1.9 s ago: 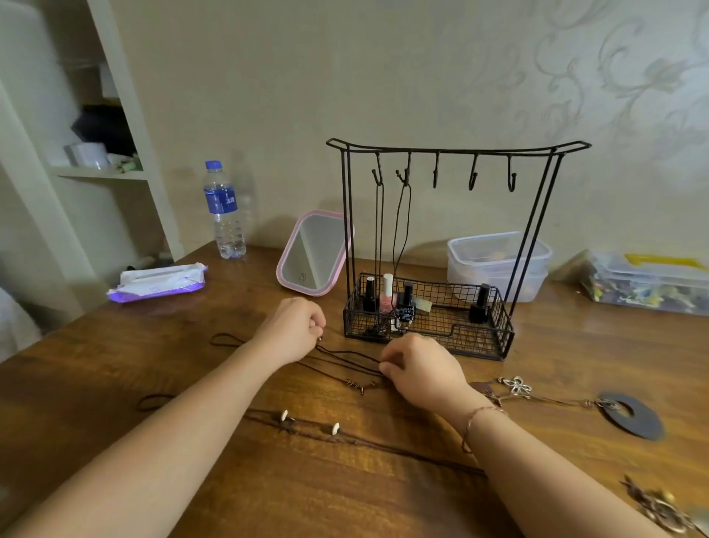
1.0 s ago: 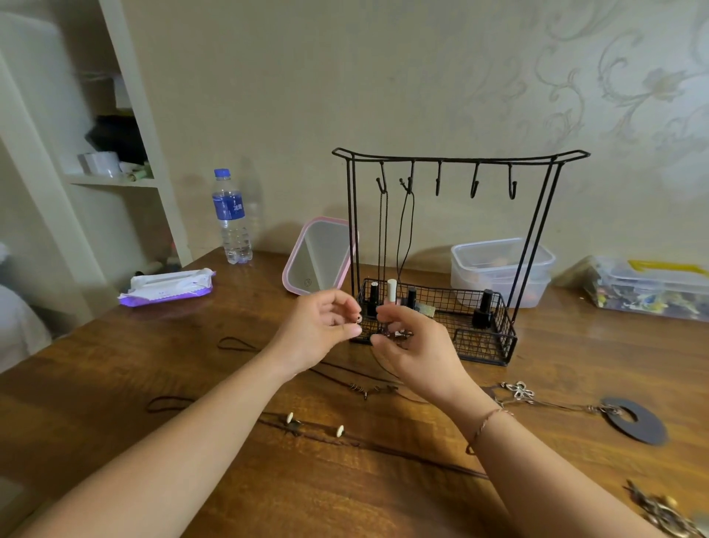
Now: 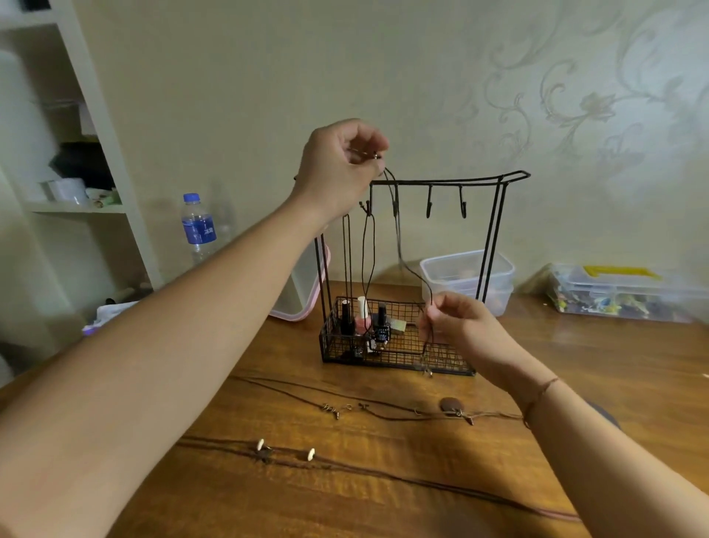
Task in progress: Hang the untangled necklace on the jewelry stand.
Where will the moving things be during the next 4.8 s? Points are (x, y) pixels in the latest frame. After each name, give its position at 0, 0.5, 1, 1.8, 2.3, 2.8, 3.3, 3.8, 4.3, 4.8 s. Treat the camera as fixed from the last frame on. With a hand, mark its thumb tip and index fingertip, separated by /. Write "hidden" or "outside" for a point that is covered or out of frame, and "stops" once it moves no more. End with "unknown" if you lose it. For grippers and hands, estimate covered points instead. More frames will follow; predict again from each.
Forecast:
black cord necklace with silver flower pendant: (421, 280) (403, 279) (405, 301) (401, 312) (400, 312) (394, 308) (393, 319) (405, 312) (413, 305) (414, 306)
black cord necklace with square silver pendant: (369, 272) (369, 272) (369, 272) (369, 272) (369, 272) (369, 272) (378, 273) (381, 283) (374, 282) (377, 279)
left hand: (375, 168)/(384, 150) (395, 160)/(405, 146) (395, 197)/(405, 192) (375, 248)/(387, 231) (363, 278)/(373, 271) (392, 276)/(407, 289) (393, 291)/(409, 309) (407, 298)/(410, 316) (363, 248)/(362, 221) (380, 300)/(383, 311)
right hand: (429, 309)/(425, 323) (399, 210)/(403, 236) (400, 217)/(396, 229) (388, 285)/(400, 267) (377, 261)/(385, 247) (384, 310)/(369, 319) (381, 364)/(375, 355) (404, 255)/(395, 267) (414, 265)/(405, 278) (414, 266)/(406, 277)

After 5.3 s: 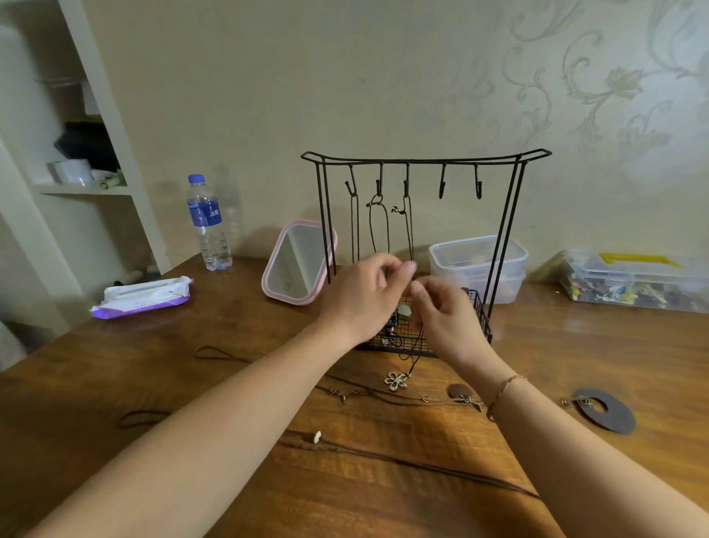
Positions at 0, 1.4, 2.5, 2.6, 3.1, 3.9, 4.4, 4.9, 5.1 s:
black cord necklace with silver flower pendant: (413, 297) (400, 335) stops
tan cord necklace with grey ring and brown disc: (432, 399) (432, 399) (461, 343) (460, 325) (481, 326) (466, 330) (462, 323) (476, 351) (470, 346)
left hand: (409, 262)/(405, 281) (392, 307)/(389, 284) (447, 309)/(453, 328) (434, 308)/(436, 324) (388, 324)/(395, 339) (415, 192)/(407, 216) (287, 283)/(288, 303) (447, 327)/(441, 348) (439, 323)/(435, 316)
right hand: (412, 281)/(404, 298) (436, 403)/(425, 385) (442, 322)/(428, 328) (472, 304)/(459, 317) (528, 305)/(516, 322) (427, 232)/(395, 245) (475, 327)/(492, 354) (448, 291)/(425, 304) (447, 301)/(436, 308)

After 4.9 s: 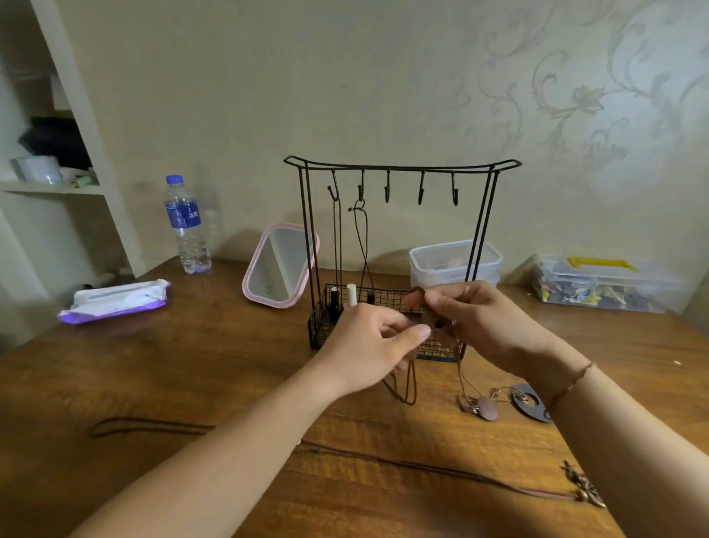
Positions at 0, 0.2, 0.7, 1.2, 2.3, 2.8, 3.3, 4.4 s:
tan cord necklace with grey ring and brown disc: (452, 349) (446, 345) (448, 335) (446, 271) (365, 288) (337, 318) (353, 286) (363, 358)
left hand: (426, 328)/(420, 348) (418, 324)/(414, 317) (383, 235)/(386, 251) (393, 64)/(400, 87) (297, 42)/(300, 48) (224, 107)/(234, 103) (181, 148)/(184, 139) (331, 168)/(349, 168)
right hand: (426, 293)/(405, 305) (425, 303)/(415, 310) (466, 312)/(456, 322) (440, 192)/(426, 215) (405, 328)/(420, 354) (438, 373)/(437, 370) (486, 342)/(484, 366) (420, 238)/(416, 220)

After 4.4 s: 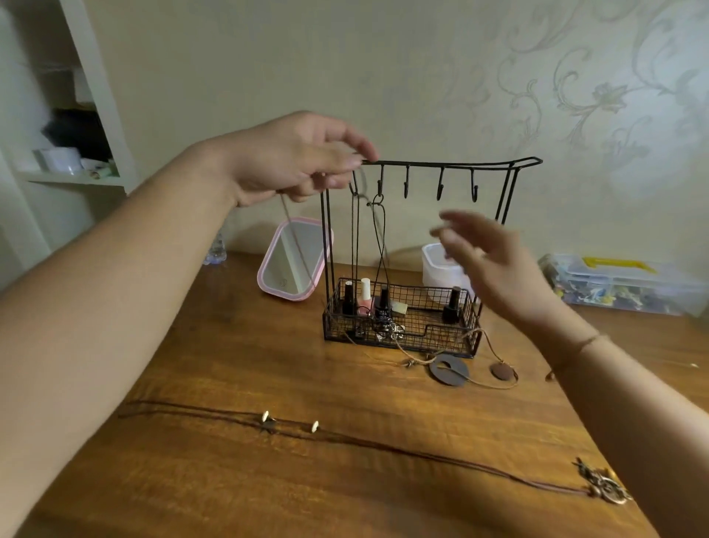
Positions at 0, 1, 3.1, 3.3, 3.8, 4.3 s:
tan cord necklace with grey ring and brown disc: (382, 349) hidden (391, 227) (395, 258) (411, 189) (401, 196)

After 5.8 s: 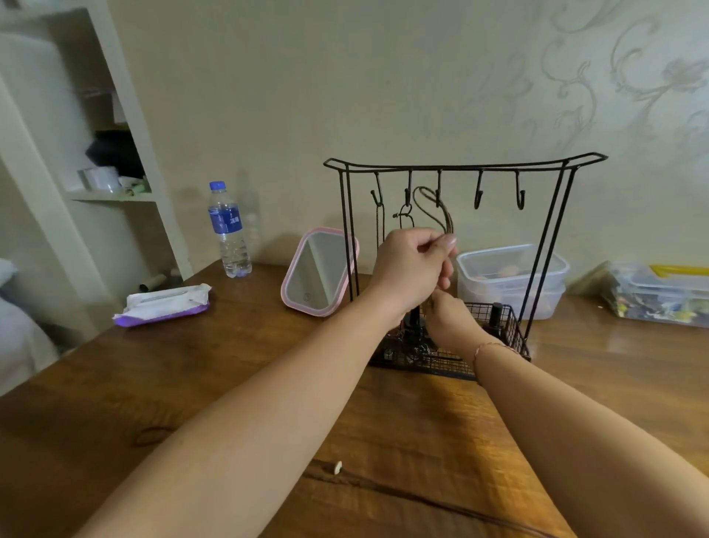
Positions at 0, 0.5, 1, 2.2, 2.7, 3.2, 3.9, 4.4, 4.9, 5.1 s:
tan cord necklace with grey ring and brown disc: (438, 272) (437, 274) (439, 288) (441, 272) (441, 276) (434, 285) stops
brown cord necklace with white beads and feather pendant: (410, 496) (410, 496) (410, 496) (410, 496) (410, 496) (410, 496) (450, 426) (448, 418) (453, 414) (454, 413)
left hand: (446, 239)/(453, 257) (438, 266)/(443, 283) (437, 284)/(449, 300) (442, 274)/(453, 288) (440, 287)/(450, 299) (406, 318)/(406, 306) (446, 412)/(454, 436) (447, 411)/(454, 418) (450, 404)/(454, 433) (450, 400)/(454, 431)
right hand: (427, 304)/(421, 307) (421, 339)/(430, 331) (464, 282)/(445, 294) (440, 196)/(443, 200) (431, 194)/(446, 206) (424, 447)/(428, 435) (454, 425)/(448, 431) (449, 424)/(440, 426) (452, 414)/(445, 420) (451, 412)/(451, 427)

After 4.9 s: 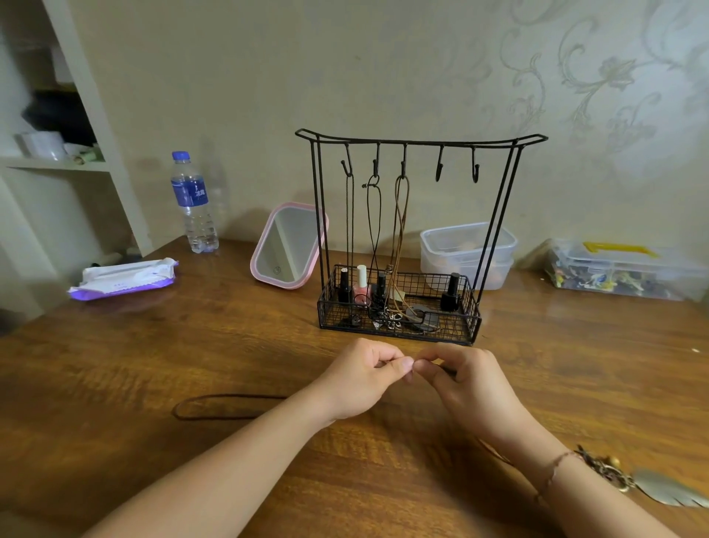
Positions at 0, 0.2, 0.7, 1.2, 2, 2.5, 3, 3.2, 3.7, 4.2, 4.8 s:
black cord necklace with silver flower pendant: (392, 319) (392, 319) (392, 319) (392, 319) (392, 319) (409, 295) (442, 341) (440, 361) (427, 374) (426, 376) (426, 381)
tan cord necklace with grey ring and brown disc: (398, 253) (398, 253) (398, 253) (398, 253) (407, 244) (423, 249) (399, 255) stops
brown cord necklace with white beads and feather pendant: (413, 366) (414, 364) (396, 384) stops
black cord necklace with square silver pendant: (374, 244) (374, 244) (374, 244) (374, 244) (370, 240) (371, 240) (383, 232) (391, 231) (403, 239) (397, 240) (412, 249)
left hand: (411, 356)/(414, 381) (411, 352)/(413, 378) (391, 361)/(395, 372) (378, 293)/(377, 282) (364, 314)/(360, 293) (355, 311)/(360, 282) (344, 310)/(360, 292) (348, 321)/(369, 308) (349, 329)/(364, 328) (320, 300)/(333, 297) (423, 346)/(426, 338)
right hand: (412, 364)/(406, 369) (411, 363)/(411, 374) (402, 377)/(407, 390) (413, 304)/(387, 271) (384, 302)/(394, 294) (414, 269)/(411, 279) (443, 290)/(440, 310) (434, 318)/(439, 341) (462, 307)/(447, 338) (471, 290)/(443, 313) (458, 295)/(435, 319)

